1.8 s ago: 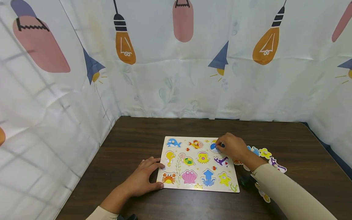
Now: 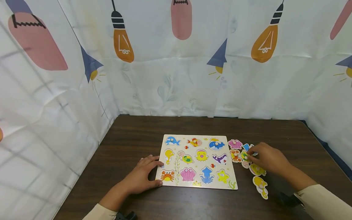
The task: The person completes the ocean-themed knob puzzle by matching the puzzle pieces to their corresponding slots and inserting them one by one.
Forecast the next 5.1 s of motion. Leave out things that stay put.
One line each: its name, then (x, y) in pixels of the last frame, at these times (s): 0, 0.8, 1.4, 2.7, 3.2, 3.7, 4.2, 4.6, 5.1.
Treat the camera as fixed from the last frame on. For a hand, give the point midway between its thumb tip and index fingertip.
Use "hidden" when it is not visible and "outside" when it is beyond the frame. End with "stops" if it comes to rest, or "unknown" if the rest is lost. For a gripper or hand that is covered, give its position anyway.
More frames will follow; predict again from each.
yellow seahorse puzzle piece: (261, 186) (261, 186) (260, 186) (241, 169) (230, 161) (220, 158) (211, 156) (204, 154) (197, 153)
right hand: (244, 160) (254, 175) (256, 188) (237, 174) (226, 167) (215, 163) (205, 160) (199, 159) (192, 156)

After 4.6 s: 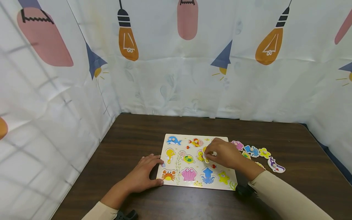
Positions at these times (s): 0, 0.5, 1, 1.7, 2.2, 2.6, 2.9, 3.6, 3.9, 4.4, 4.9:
yellow seahorse puzzle piece: (206, 155) (199, 153) (194, 153) (186, 153) (180, 154) (176, 155) (173, 156) (169, 157) stops
right hand: (200, 159) (194, 156) (187, 156) (179, 157) (173, 157) (169, 157) (167, 157) (161, 159) (161, 158) (168, 160) (182, 161)

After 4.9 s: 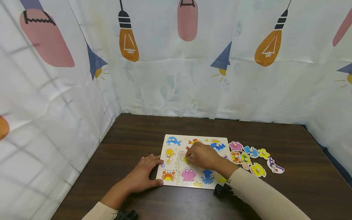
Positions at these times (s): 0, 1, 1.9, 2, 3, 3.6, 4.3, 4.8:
green turtle puzzle piece: (245, 160) (245, 160) (245, 160) (245, 160) (244, 158) (230, 156) (215, 155) (206, 156)
right hand: (181, 162) (214, 160) (232, 161) (236, 162) (242, 162) (229, 161) (211, 161) (202, 161)

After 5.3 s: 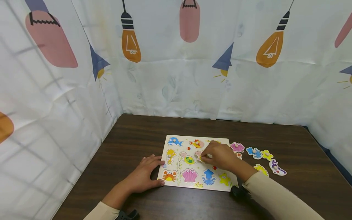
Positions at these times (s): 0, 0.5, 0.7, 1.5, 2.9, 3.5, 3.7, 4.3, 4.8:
green turtle puzzle piece: (200, 156) (195, 156) (193, 156) (186, 157) stops
right hand: (196, 161) (190, 161) (188, 161) (182, 161) (196, 164) (210, 164) (215, 163) (233, 166) (245, 170)

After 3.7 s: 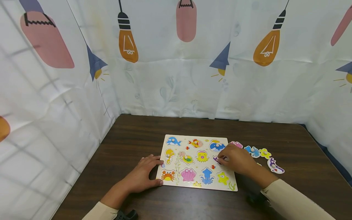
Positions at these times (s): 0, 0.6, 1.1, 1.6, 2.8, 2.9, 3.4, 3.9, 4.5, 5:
yellow octopus puzzle piece: (258, 169) (258, 169) (258, 169) (257, 169) (250, 166) (248, 165) (238, 162) (229, 160) (221, 158) (215, 157)
right hand: (214, 163) (232, 165) (244, 169) (251, 171) (248, 171) (246, 170) (235, 166) (226, 164) (217, 162) (211, 161)

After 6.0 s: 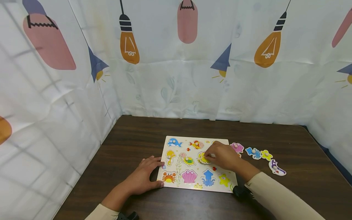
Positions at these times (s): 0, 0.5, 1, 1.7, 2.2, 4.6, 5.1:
purple dolphin puzzle piece: (277, 168) (277, 168) (277, 168) (277, 168) (277, 168) (273, 165) (265, 162)
right hand: (200, 160) (197, 161) (199, 161) (214, 162) (226, 162) (271, 170) (266, 168)

